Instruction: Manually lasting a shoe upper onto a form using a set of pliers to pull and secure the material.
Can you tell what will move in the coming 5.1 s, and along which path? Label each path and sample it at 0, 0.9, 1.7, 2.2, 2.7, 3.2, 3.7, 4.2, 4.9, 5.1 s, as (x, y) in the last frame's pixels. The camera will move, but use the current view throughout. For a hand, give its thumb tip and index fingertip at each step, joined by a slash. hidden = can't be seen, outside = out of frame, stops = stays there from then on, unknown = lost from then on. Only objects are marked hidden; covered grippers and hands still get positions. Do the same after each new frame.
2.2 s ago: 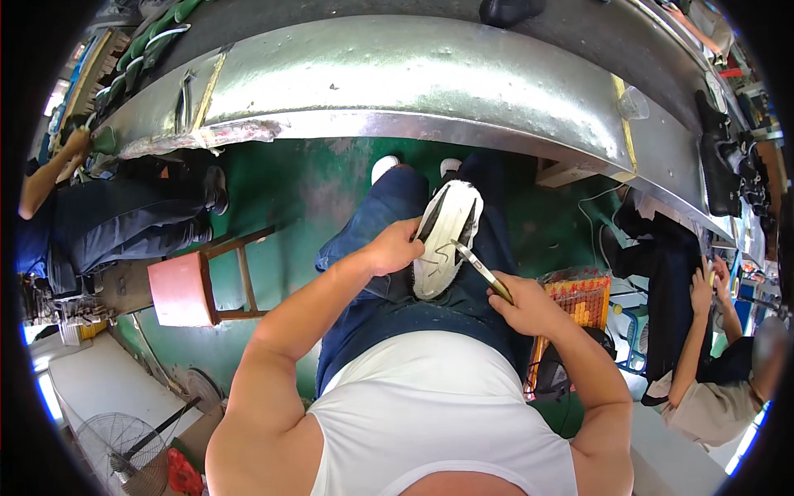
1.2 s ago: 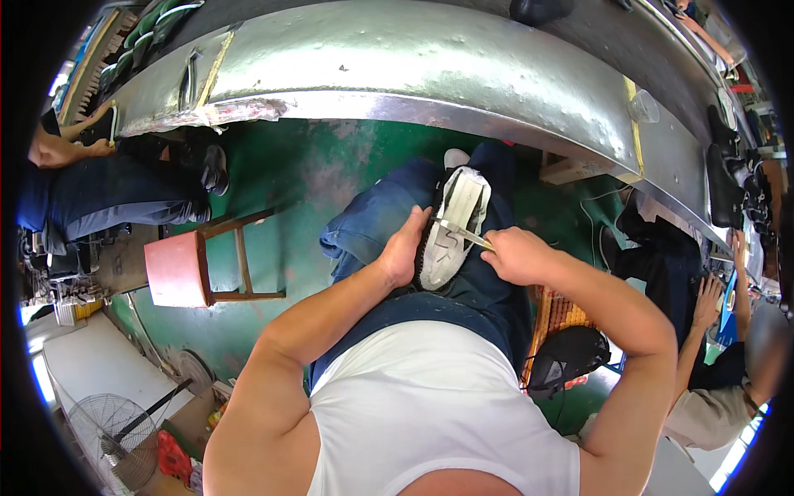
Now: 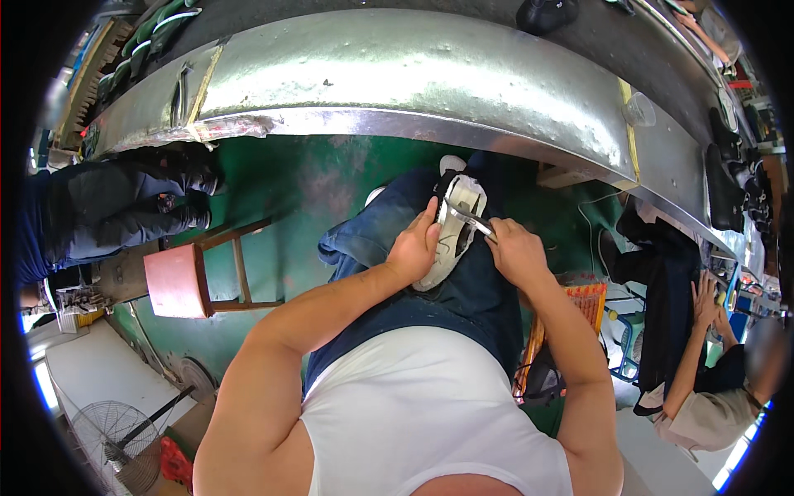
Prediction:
metal lasting pliers: (475, 222) (467, 225) (514, 244) (496, 263) (484, 262) (491, 262) (498, 264) (495, 247) (502, 219) (497, 220)
black boot on green last: (449, 231) (450, 238) (447, 215) (449, 244) (458, 250) (462, 248) (466, 245) stops
left hand: (437, 226)/(432, 196) (430, 250)/(413, 221) (458, 217)/(450, 153) (429, 214)/(443, 221) (437, 231)/(438, 220) (449, 246)/(448, 217) (461, 260)/(458, 207) (459, 247)/(456, 202) (463, 247)/(475, 214) (466, 245)/(449, 200)
right hand: (492, 242)/(496, 227) (475, 248)/(486, 255) (514, 253)/(498, 259) (500, 296)/(498, 285) (498, 292)/(502, 289) (512, 279)/(513, 266) (512, 283)/(505, 258) (495, 271)/(501, 268) (509, 227)/(505, 249) (505, 235)/(506, 253)

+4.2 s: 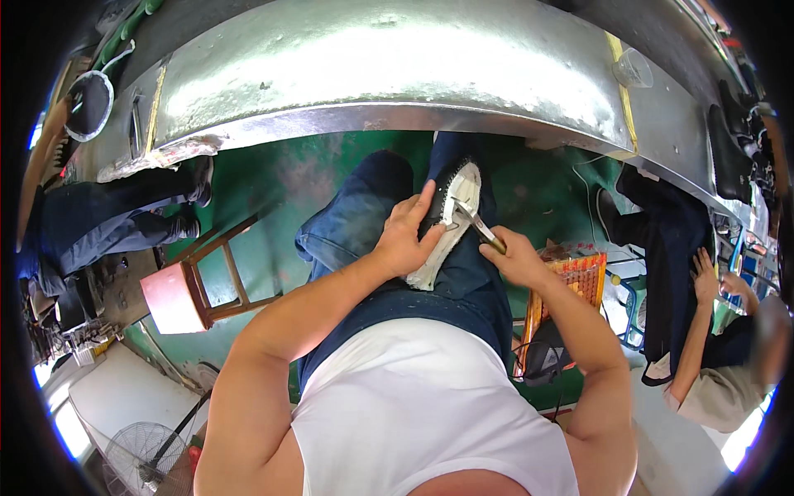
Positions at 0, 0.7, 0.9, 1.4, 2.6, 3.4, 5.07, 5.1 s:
metal lasting pliers: (480, 226) (483, 199) (477, 201) (490, 231) (454, 277) (459, 261) (535, 55) (538, 56)
black boot on green last: (445, 223) (448, 227) (448, 224) (441, 224) (441, 226) (450, 225) outside outside
left hand: (440, 231)/(430, 183) (443, 231)/(453, 193) (447, 228)/(424, 181) (449, 228)/(430, 179) (444, 228)/(428, 179) (434, 256)/(419, 202) (436, 43)/outside (437, 32)/outside
right hand: (481, 252)/(488, 248) (490, 207)/(489, 229) (487, 216)/(491, 233) (493, 259)/(498, 263) (467, 292)/(477, 279) (468, 274)/(480, 273) (555, 74)/(571, 54) (555, 74)/(571, 54)

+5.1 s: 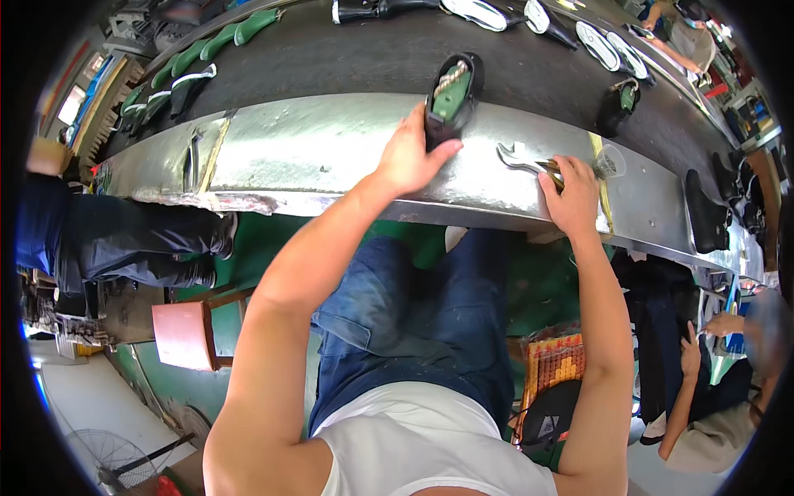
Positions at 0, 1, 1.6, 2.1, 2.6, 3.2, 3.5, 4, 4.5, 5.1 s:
metal lasting pliers: (530, 165) (530, 163) (530, 163) (530, 163) (530, 163) (530, 163) (530, 160) (508, 284) (456, 311) (454, 295)
black boot on green last: (453, 100) (513, 74) stops
black boot on green last: (404, 6) (404, 6) (424, 1) (401, 29) (330, 152) (395, 302) (445, 319) (428, 315) (416, 319) (420, 312)
left hand: (457, 147)/(424, 105) (463, 98)/(452, 107) (405, 13)/(380, 9) (362, 38)/(345, 43) (254, 211)/(290, 210) (388, 343)/(362, 259) (434, 340)/(420, 289) (432, 273)/(430, 248) (422, 276)/(424, 247) (427, 270)/(429, 248)
right hand: (545, 178)/(558, 158) (545, 186)/(559, 165) (547, 211)/(559, 178) (545, 199)/(558, 172) (543, 178)/(555, 158) (542, 173)/(554, 156) (542, 172)/(556, 156) (498, 316)/(496, 311) (453, 335)/(449, 335) (457, 320)/(469, 321)

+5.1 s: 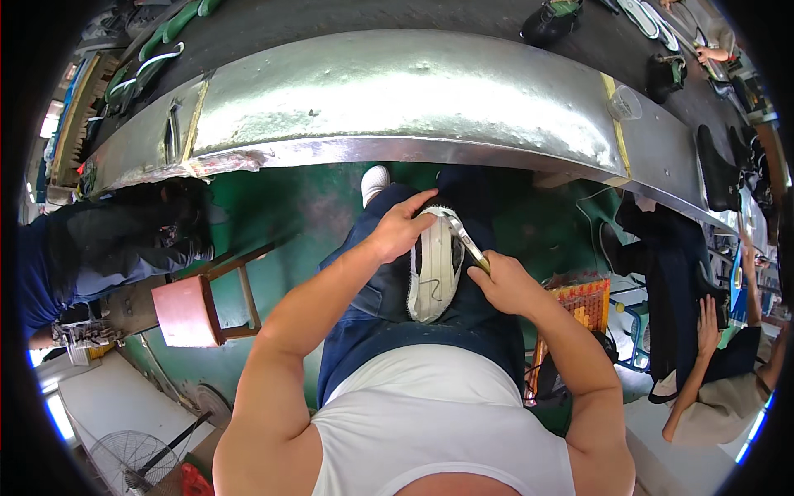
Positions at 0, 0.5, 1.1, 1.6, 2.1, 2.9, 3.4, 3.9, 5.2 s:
metal lasting pliers: (468, 242) (469, 244) (468, 258) (464, 278) (458, 293) (457, 268) (455, 251) (476, 245) (500, 253)
black boot on green last: (435, 263) (436, 263) (433, 262) (444, 260) (449, 258) (446, 251) stops
left hand: (437, 216)/(437, 192) (439, 213)/(437, 193) (418, 248)/(418, 212) (428, 298)/(417, 242) (437, 302)/(415, 241) (411, 244)/(418, 240) (419, 249)/(415, 234) (436, 263)/(435, 231) (425, 291)/(413, 236)
right hand: (472, 270)/(483, 270) (473, 269)/(476, 279) (477, 287)/(484, 283) (492, 296)/(488, 271) (480, 308)/(481, 297) (475, 282)/(479, 275) (485, 260)/(485, 246) (493, 264)/(502, 260) (499, 287)/(493, 270)

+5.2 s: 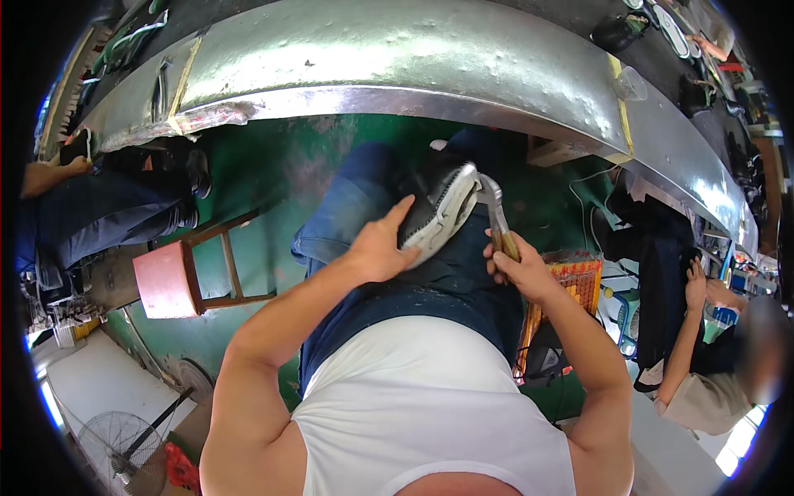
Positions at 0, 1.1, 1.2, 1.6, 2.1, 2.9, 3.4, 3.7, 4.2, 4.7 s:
metal lasting pliers: (498, 218) (479, 241) (479, 238) (469, 226) (470, 214) (485, 212) (475, 176) (464, 206) (500, 223) (499, 226)
black boot on green last: (438, 213) (451, 217) (454, 219) (449, 214) (448, 208) (451, 209) (451, 212) (451, 210) (442, 211) (394, 233)
left hand: (415, 256)/(404, 198) (433, 219)/(430, 208) (437, 229)/(429, 216) (425, 213)/(422, 197) (438, 206)/(426, 178) (440, 212)/(448, 179) (444, 220)/(450, 184) (442, 223)/(412, 180) (457, 177)/(438, 180) (363, 205)/(384, 187)
right hand: (493, 255)/(486, 238) (491, 273)/(487, 248) (493, 272)/(488, 242) (490, 251)/(503, 246) (484, 235)/(491, 226) (492, 235)/(481, 243) (479, 196)/(487, 218) (473, 233)/(482, 240) (500, 236)/(485, 245) (502, 233)/(485, 245)

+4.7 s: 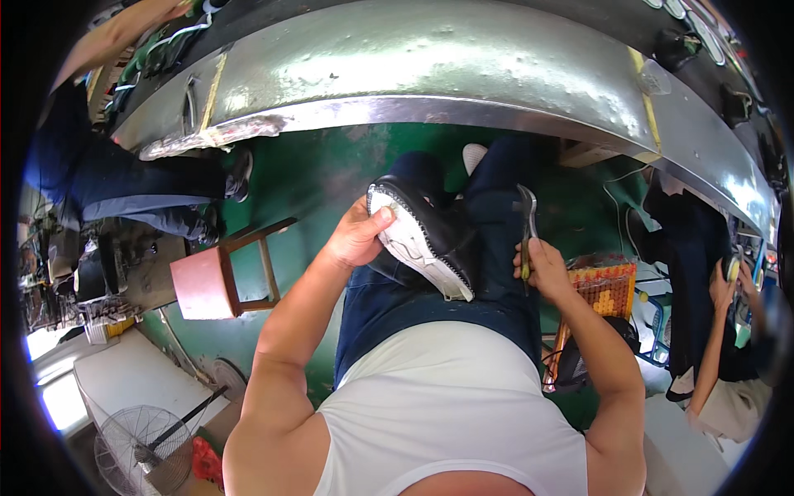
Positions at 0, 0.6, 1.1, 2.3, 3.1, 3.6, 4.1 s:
metal lasting pliers: (528, 229) (538, 207) (593, 65) (585, 61) (580, 39) outside outside
black boot on green last: (423, 238) (430, 222) (419, 104) (426, 119) outside outside outside
left hand: (392, 212)/(412, 194) (403, 194)/(407, 173) (360, 113)/(443, 105) (373, 133)/(434, 125) outside (384, 7)/(376, 13) (386, 9)/(379, 15)
right hand: (533, 236)/(517, 249) (534, 233)/(529, 235) (592, 90)/(609, 82) (404, 76)/(434, 44) (588, 64)/(587, 73) outside outside

